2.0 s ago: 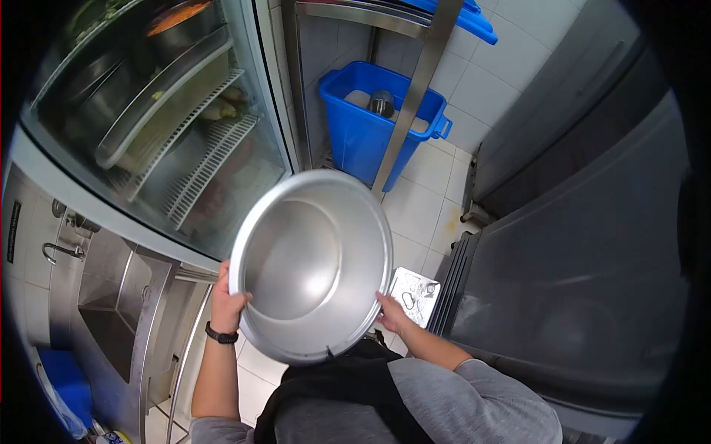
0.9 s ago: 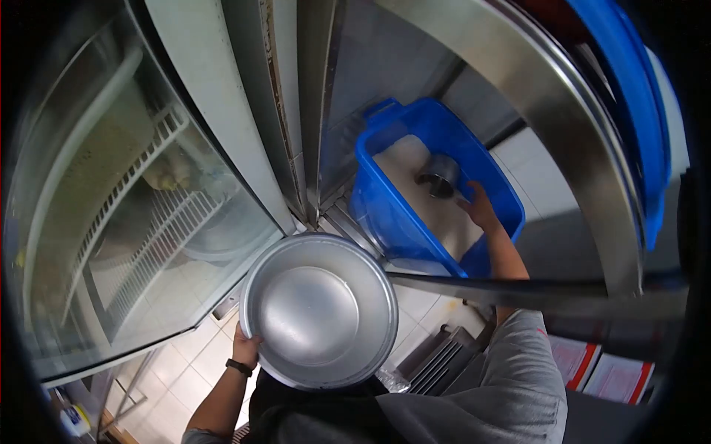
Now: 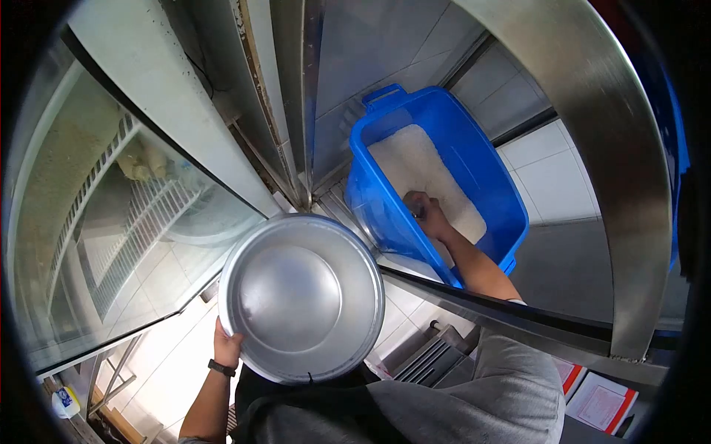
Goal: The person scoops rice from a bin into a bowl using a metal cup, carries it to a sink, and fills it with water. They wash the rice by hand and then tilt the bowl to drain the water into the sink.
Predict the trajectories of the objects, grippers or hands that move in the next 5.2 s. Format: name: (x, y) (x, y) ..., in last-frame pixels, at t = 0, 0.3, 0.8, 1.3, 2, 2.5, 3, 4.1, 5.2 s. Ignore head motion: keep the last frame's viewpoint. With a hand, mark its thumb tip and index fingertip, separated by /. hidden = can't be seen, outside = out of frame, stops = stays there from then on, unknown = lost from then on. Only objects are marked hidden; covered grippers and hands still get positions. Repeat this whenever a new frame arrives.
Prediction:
steel scooping cup: (414, 205) (428, 207) (465, 182) (540, 275) (416, 359) (404, 370) (528, 237) (431, 185) (428, 160)
left hand: (242, 335)/(233, 307) (234, 349)/(221, 321) (232, 350)/(221, 320) (235, 353)/(232, 326) (240, 355)/(245, 343) (245, 366)/(248, 349) (281, 393)/(283, 386) (292, 396)/(290, 384) (297, 400)/(293, 384)
right hand: (412, 215)/(414, 194) (444, 202)/(444, 190) (492, 190)/(473, 182) (549, 299)/(538, 286) (405, 396)/(438, 390) (389, 431)/(434, 414) (564, 259)/(552, 241) (452, 186)/(439, 183) (422, 183)/(424, 156)

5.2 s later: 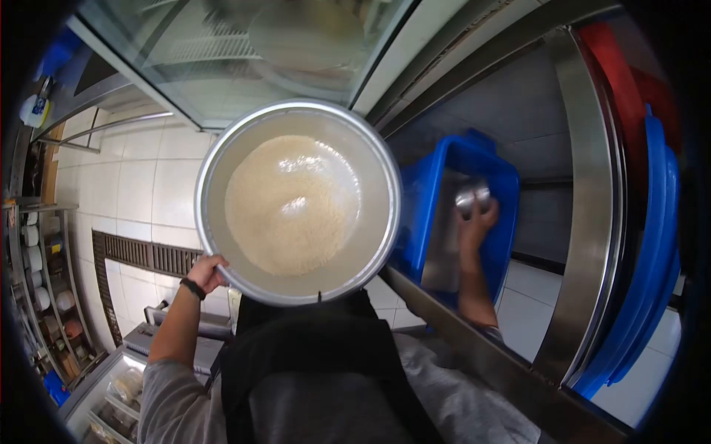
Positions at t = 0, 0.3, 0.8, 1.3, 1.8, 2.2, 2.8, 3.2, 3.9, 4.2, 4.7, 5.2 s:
steel scooping cup: (472, 199) (433, 225) (479, 227) (515, 209) (443, 235) (453, 230) (464, 201) (484, 196) (456, 224) (472, 217) (427, 206) (460, 210)
right hand: (458, 206)/(476, 189) (424, 221)/(429, 212) (505, 243)/(489, 229) (449, 248)/(515, 254) (426, 224)/(434, 213) (472, 237)/(457, 229) (461, 241)/(493, 210) (467, 205)/(495, 192) (475, 233)/(457, 223) (494, 227)/(475, 218) (400, 263)/(423, 246) (440, 312)/(443, 304)

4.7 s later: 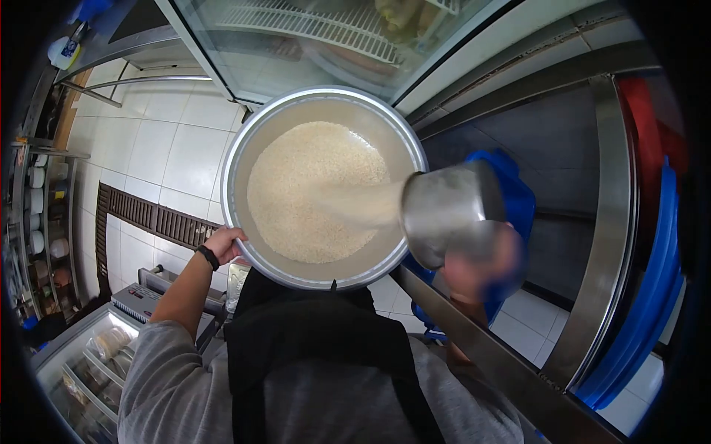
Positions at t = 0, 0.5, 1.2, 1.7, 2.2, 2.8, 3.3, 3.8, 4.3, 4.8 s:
large round metal bowl: (323, 188) (321, 188) (312, 194) (180, 214) (119, 168) hidden hidden hidden hidden hidden
steel scooping cup: (451, 213) (475, 224) (475, 224) (475, 224) hidden hidden hidden hidden hidden hidden
left hand: (242, 234)/(251, 225) (243, 233)/(251, 222) (246, 235)/(255, 223) (178, 279)/(179, 260) (129, 236)/(139, 229) (27, 188)/(29, 183) (48, 97)/(50, 98) (81, 31)/(80, 34) unknown
right hand: (428, 260)/(454, 248) (442, 319)/(446, 312) (403, 156)/(429, 154) (250, 140)/(263, 131) (148, 108)/(156, 100) (76, 60)/(78, 62) unknown

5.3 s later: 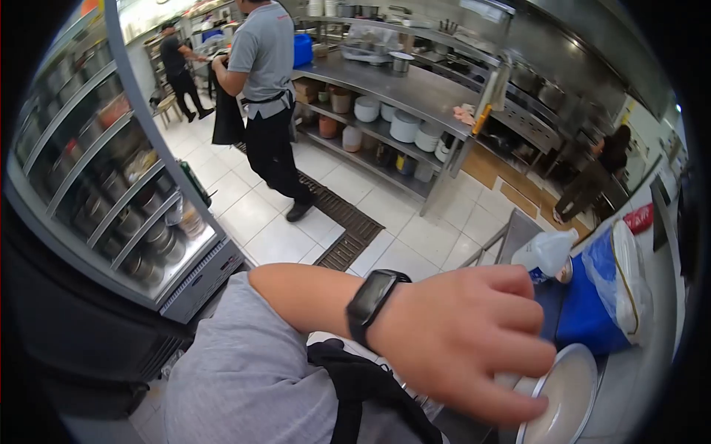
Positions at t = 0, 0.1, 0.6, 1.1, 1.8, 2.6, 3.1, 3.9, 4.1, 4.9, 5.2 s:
large round metal bowl: (561, 397) (561, 397) (561, 397) (561, 397) (555, 425) (552, 426) (549, 424) (542, 429) (546, 428) (555, 425) (554, 427)

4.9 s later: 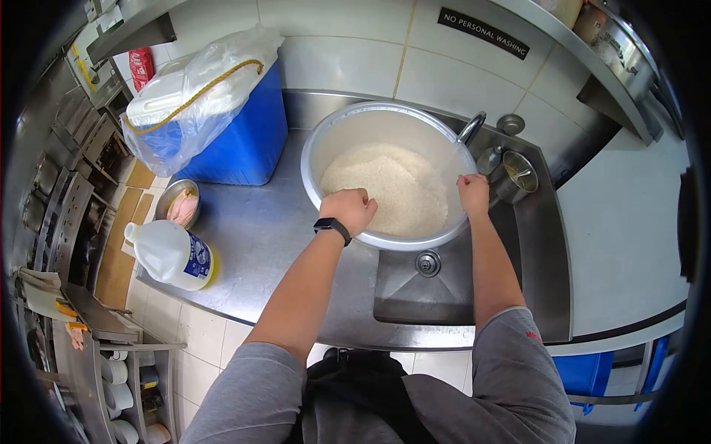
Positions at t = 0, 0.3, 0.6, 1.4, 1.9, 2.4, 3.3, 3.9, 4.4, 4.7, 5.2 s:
large round metal bowl: (390, 175) (397, 174) (402, 181) (404, 185) (404, 186) (404, 185) (399, 185) (382, 178) (369, 157) (366, 157) (361, 154)
left hand: (372, 199)/(363, 202) (372, 198)/(363, 201) (372, 200)/(364, 201) (370, 200)/(365, 200) (372, 199)/(365, 200) (372, 198)/(364, 199) (377, 232)/(370, 214) (360, 244)/(359, 230) (359, 239)/(356, 225) stops
right hand: (460, 175)/(463, 182) (461, 174)/(463, 181) (460, 175)/(461, 180) (457, 177)/(458, 181) (457, 178)/(459, 181) (457, 178)/(458, 181) (457, 176)/(460, 182) (436, 211)/(429, 193) (392, 177)/(382, 157) (334, 190)/(331, 183) (400, 216)/(379, 208)

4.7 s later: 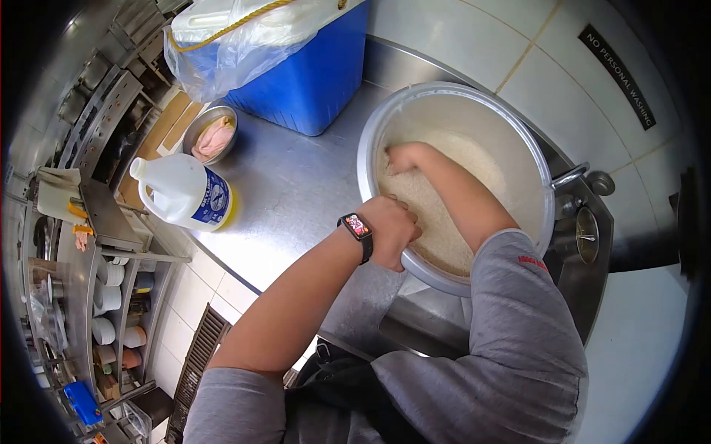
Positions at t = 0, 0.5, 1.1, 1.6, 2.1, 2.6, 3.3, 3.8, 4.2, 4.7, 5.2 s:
right hand: (392, 172)/(392, 162) (454, 234)/(435, 214) (406, 169)/(402, 160) (467, 177)/(479, 170) (447, 255)/(448, 243) (442, 171)/(453, 160) (509, 168)/(511, 170) (392, 153)/(393, 149) (425, 128)/(424, 126) (439, 240)/(416, 231) (483, 205)/(490, 191)

